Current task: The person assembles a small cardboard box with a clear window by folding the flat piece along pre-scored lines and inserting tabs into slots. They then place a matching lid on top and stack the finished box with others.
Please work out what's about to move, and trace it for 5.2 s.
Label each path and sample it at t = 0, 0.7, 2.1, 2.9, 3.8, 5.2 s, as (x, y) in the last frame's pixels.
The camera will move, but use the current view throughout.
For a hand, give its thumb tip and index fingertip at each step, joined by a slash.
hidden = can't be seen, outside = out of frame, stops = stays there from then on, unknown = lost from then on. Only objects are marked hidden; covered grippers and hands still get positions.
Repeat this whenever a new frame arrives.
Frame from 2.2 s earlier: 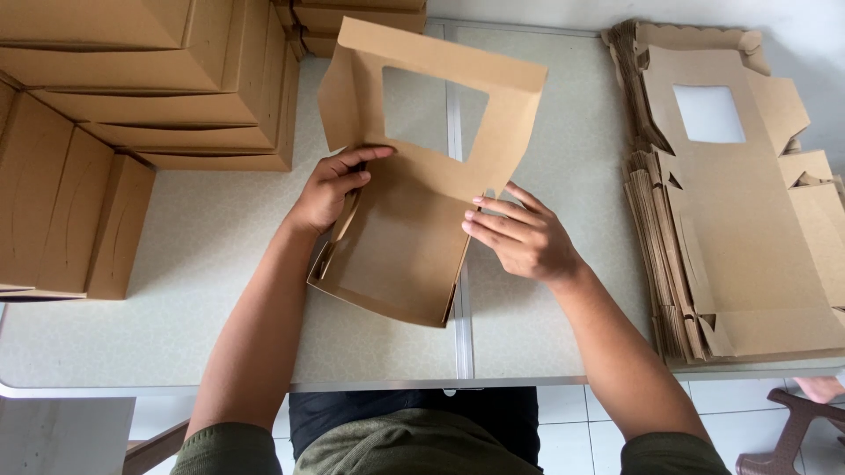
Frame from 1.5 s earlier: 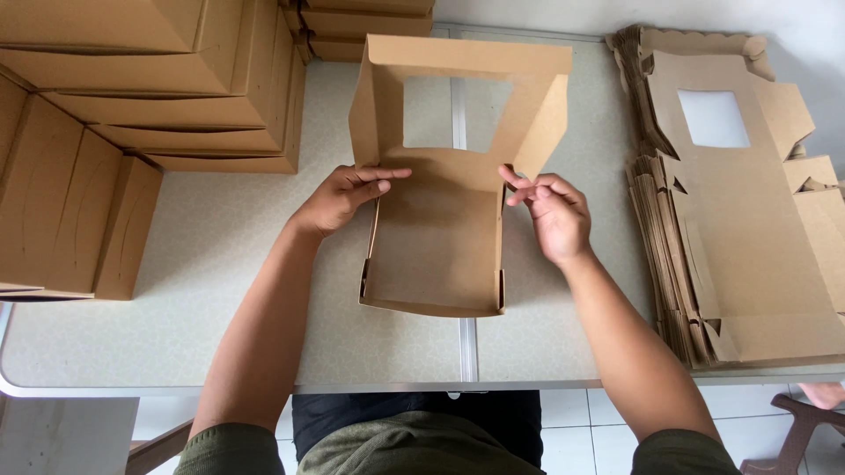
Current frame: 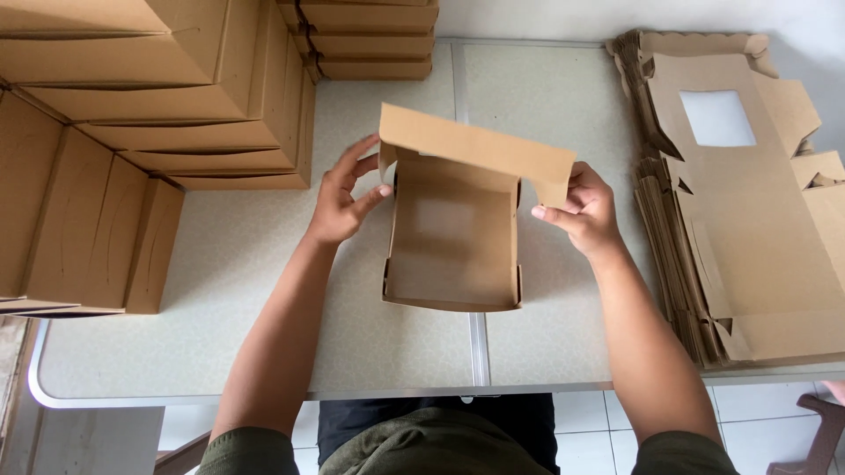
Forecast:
brown cardboard box with clear window: (459, 205) (475, 210) (505, 206) (490, 196) (487, 197) (479, 179)
left hand: (390, 187)/(379, 137) (408, 201)/(402, 155) (448, 241)/(425, 170) (421, 222)/(418, 154) (412, 231)/(420, 159) (430, 250)/(414, 154)
right hand: (540, 211)/(557, 185) (524, 202)/(531, 169) (562, 175)/(561, 143) (555, 203)/(555, 146) (550, 275)/(551, 165) (526, 235)/(538, 167)

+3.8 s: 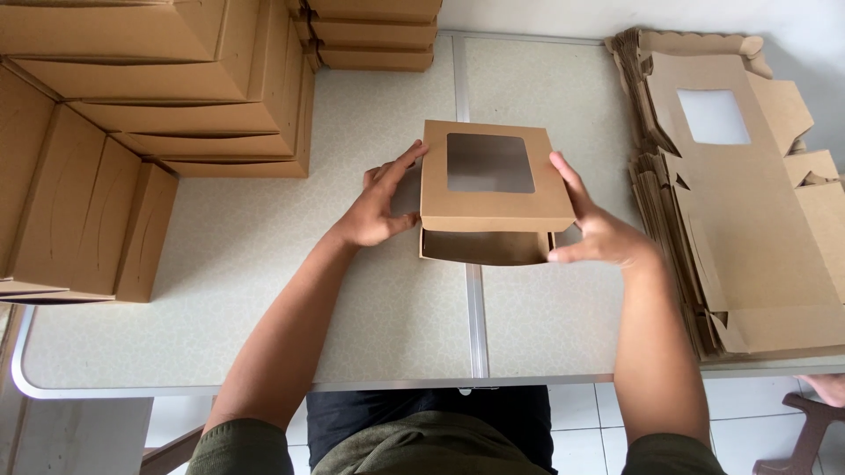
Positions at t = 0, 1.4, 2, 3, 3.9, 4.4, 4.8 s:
brown cardboard box with clear window: (491, 187) (483, 169) (475, 154) (473, 154) (454, 135) (451, 137) (463, 155)
left hand: (415, 221)/(425, 148) (433, 240)/(418, 142) (434, 222)/(413, 137) (433, 221)/(414, 140) (376, 169)/(386, 131) (403, 176)/(385, 129) (429, 197)/(395, 124)
right hand: (552, 266)/(555, 156) (529, 226)/(542, 159) (539, 196)/(547, 173) (539, 200)/(543, 182) (503, 210)/(527, 159) (494, 216)/(494, 178) (480, 224)/(490, 182)

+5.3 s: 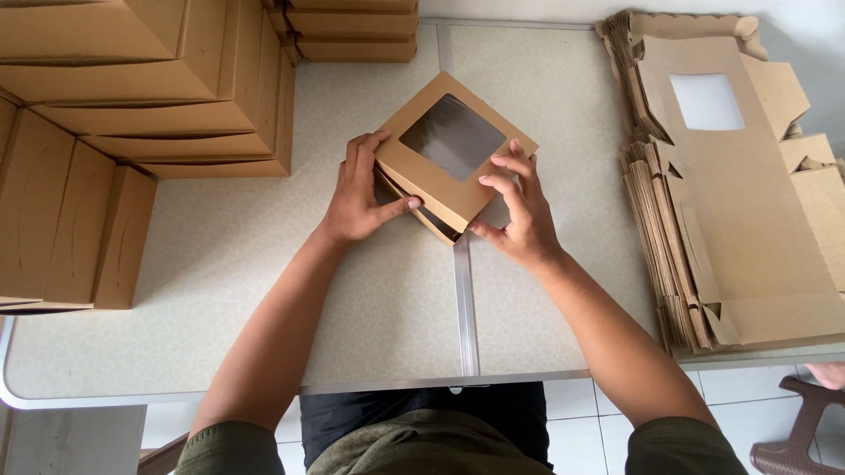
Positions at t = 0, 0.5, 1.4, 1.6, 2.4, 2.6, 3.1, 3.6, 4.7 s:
brown cardboard box with clear window: (452, 153) (455, 153) (453, 148) (457, 139) (454, 151) (446, 155) (470, 176) (480, 186) (442, 152)
left hand: (424, 206)/(389, 132) (424, 210)/(394, 136) (423, 193)/(393, 137) (418, 207)/(400, 150) (382, 171)/(367, 113) (392, 173)/(338, 115) (402, 210)/(384, 154) (411, 217)/(400, 182) (392, 181)/(406, 167)
right hand: (465, 227)/(482, 180) (480, 214)/(487, 174) (457, 244)/(473, 169) (479, 213)/(484, 165) (534, 188)/(522, 164) (526, 194)/(513, 174) (519, 193)/(562, 129) (545, 204)/(568, 170) (518, 167)/(525, 125)

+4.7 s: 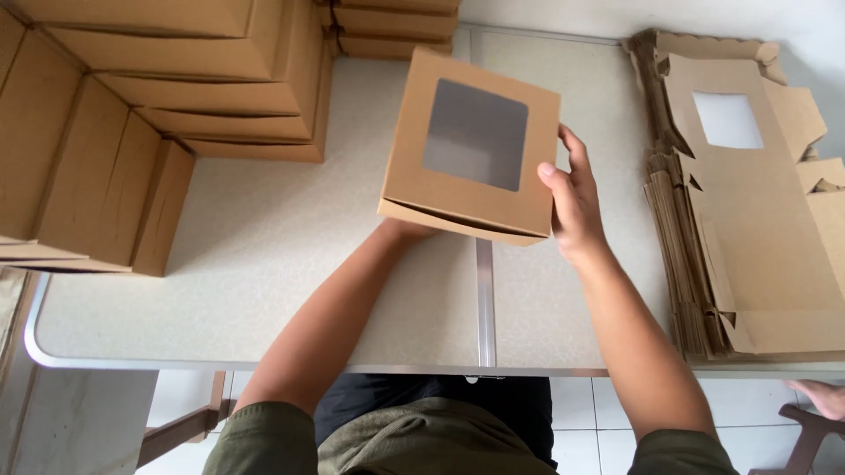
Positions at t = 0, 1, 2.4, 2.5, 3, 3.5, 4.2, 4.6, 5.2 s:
brown cardboard box with clear window: (473, 148) (262, 217) (228, 211) stops
flat cardboard box blank with window: (760, 205) (760, 205) (760, 205) (760, 205) (764, 211) (761, 213) (666, 199) (506, 235) (486, 230)
left hand: (423, 172)/(436, 160) (475, 205)/(464, 188) (467, 203)/(455, 195) (468, 201)/(456, 194) (456, 198)/(457, 192) (450, 198)/(457, 191) (455, 189)/(459, 181) (435, 157)/(426, 137) (420, 173)/(417, 156)
right hand: (550, 163)/(557, 125) (314, 269)/(309, 225) (513, 194)/(515, 146) (584, 197)/(617, 154) (685, 260)/(691, 267) (691, 251)/(684, 252) (596, 239)/(593, 232) (426, 277)/(434, 280) (470, 172)/(468, 171)

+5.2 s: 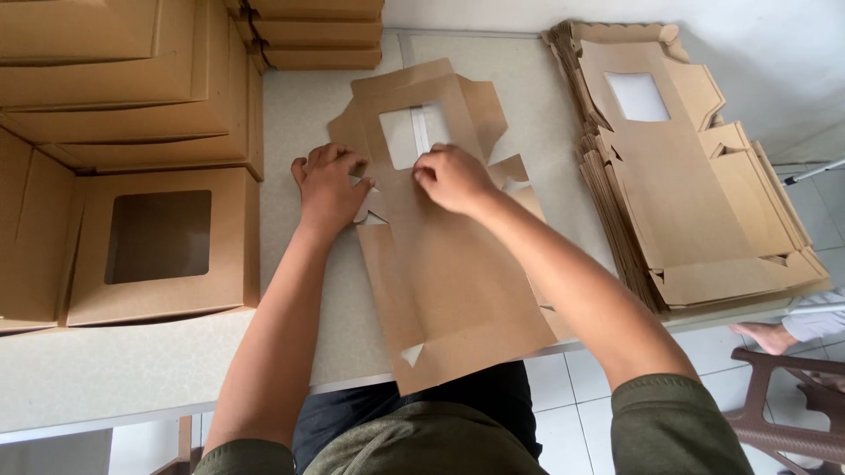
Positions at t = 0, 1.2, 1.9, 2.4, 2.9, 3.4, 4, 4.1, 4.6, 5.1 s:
flat cardboard box blank with window: (442, 228) (420, 229) (422, 222) (422, 228) (418, 227) (422, 225) (422, 227) (423, 227) (424, 228) (431, 229)
left hand: (368, 180)/(363, 164) (379, 139)/(369, 136) (382, 113)/(360, 61) (385, 118)/(369, 102) (390, 119)/(377, 99) stops
right hand: (418, 173)/(416, 173) (434, 116)/(428, 107) (438, 111)/(431, 83) (417, 125)/(419, 77) (415, 128)/(413, 105) (394, 104)/(390, 104) (420, 93)/(418, 98) (434, 94)/(434, 98) (466, 98)/(466, 105) (491, 126)/(498, 121)

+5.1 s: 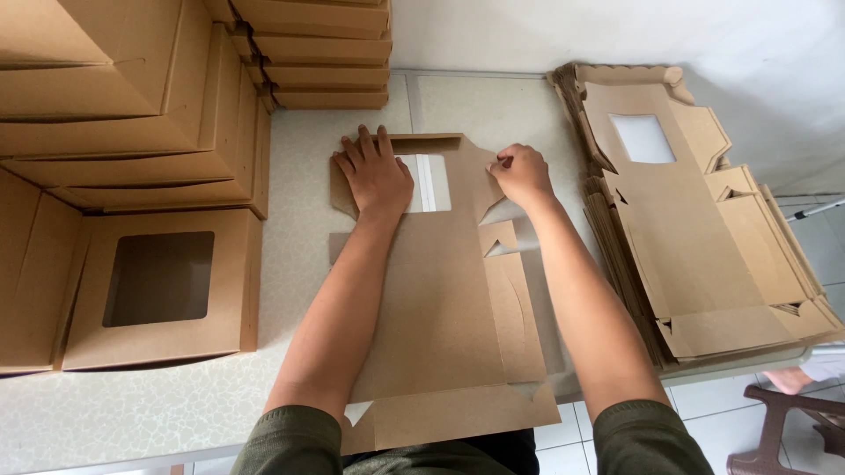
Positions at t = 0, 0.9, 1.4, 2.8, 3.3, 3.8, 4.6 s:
left hand: (397, 161)/(380, 133) (446, 180)/(423, 162) (447, 179)/(421, 147) (446, 176)/(420, 148) (441, 173)/(412, 149) (433, 167)/(407, 146) (454, 228)/(413, 151)
right hand: (492, 165)/(499, 160) (454, 195)/(460, 190) (471, 203)/(470, 205) (473, 181)/(469, 183) (497, 208)/(504, 198) (458, 223)/(459, 227) (479, 234)/(471, 237)

